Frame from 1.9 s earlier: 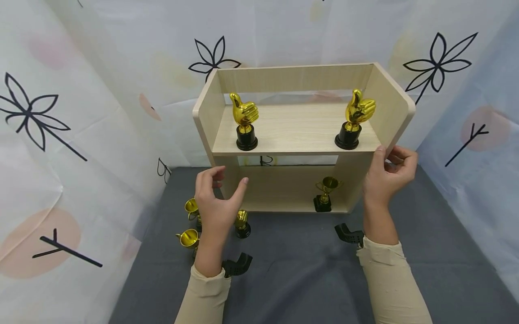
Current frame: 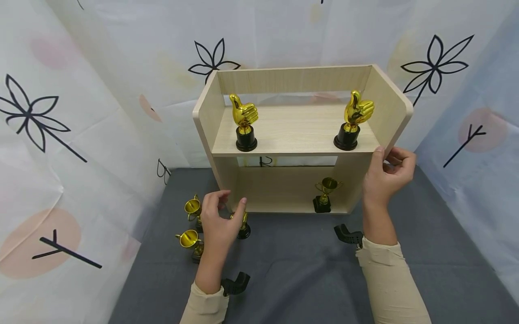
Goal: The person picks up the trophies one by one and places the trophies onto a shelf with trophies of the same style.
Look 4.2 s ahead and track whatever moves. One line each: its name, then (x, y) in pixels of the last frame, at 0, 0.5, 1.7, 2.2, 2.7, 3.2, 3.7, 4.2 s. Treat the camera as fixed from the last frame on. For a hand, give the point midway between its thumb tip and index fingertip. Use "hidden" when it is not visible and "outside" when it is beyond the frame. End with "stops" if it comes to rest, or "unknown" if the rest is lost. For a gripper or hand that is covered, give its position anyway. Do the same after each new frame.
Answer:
left hand: (237, 198) (237, 203) (240, 210) (241, 212) (242, 213) stops

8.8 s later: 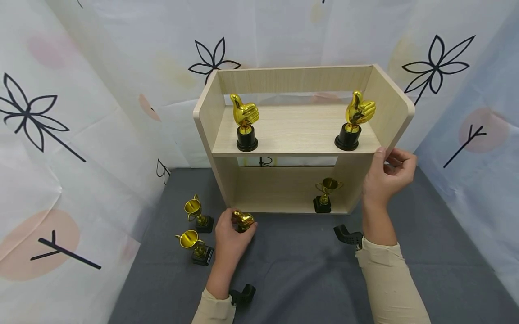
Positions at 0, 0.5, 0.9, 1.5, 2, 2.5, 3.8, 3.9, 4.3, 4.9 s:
gold thumbs-up trophy with black base: (244, 221) (246, 221) (248, 221) (249, 220) (250, 218) (251, 218) (252, 214) (252, 214) (252, 213) (255, 211)
left hand: (248, 219) (249, 219) (252, 219) (253, 217) (254, 214) (255, 213) (252, 211) (252, 210) (253, 210) (256, 208)

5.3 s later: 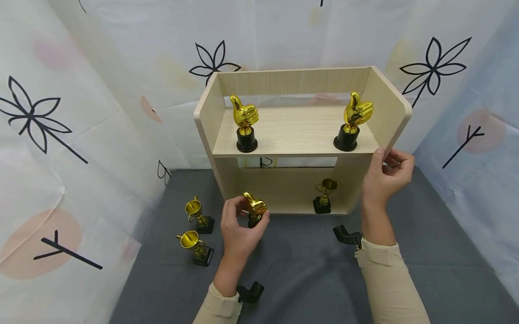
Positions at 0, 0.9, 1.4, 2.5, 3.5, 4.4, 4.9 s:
gold thumbs-up trophy with black base: (256, 211) (257, 209) (258, 208) (260, 208) (263, 204) (268, 201) (270, 200)
left hand: (256, 207) (258, 205) (259, 203) (261, 204) (264, 202) (269, 198) (270, 197)

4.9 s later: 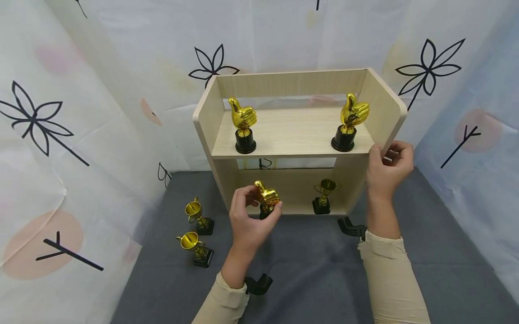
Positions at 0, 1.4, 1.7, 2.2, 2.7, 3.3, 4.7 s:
gold thumbs-up trophy with black base: (268, 200) (270, 189) (270, 186) (273, 182) (274, 178) (275, 172) (281, 162)
left hand: (269, 197) (272, 187) (272, 183) (273, 180) (275, 176) (276, 170) (282, 157)

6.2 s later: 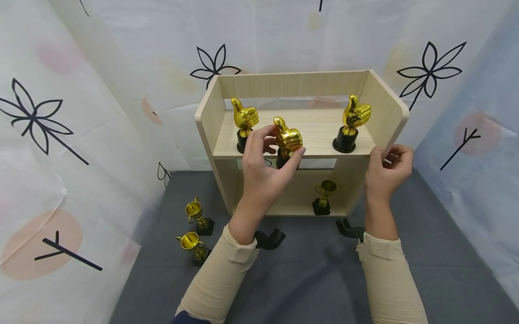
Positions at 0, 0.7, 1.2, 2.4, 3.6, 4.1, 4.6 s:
gold thumbs-up trophy with black base: (288, 143) (292, 135) (293, 129) (297, 125) stops
left hand: (290, 139) (295, 130) (295, 124) (300, 119) (275, 147) (259, 154) (249, 163)

